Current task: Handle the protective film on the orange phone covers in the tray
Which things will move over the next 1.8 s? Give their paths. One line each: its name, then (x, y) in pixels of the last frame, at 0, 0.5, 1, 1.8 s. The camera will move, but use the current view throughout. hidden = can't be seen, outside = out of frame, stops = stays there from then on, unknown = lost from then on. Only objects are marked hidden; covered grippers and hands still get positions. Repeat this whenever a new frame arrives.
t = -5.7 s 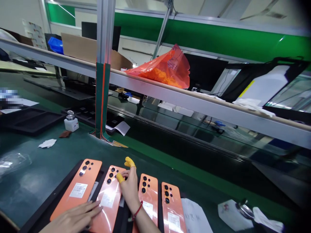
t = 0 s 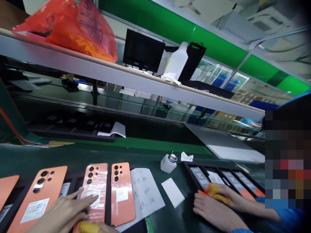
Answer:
clear protective film: (93, 196) (110, 197) (126, 197) (127, 192)

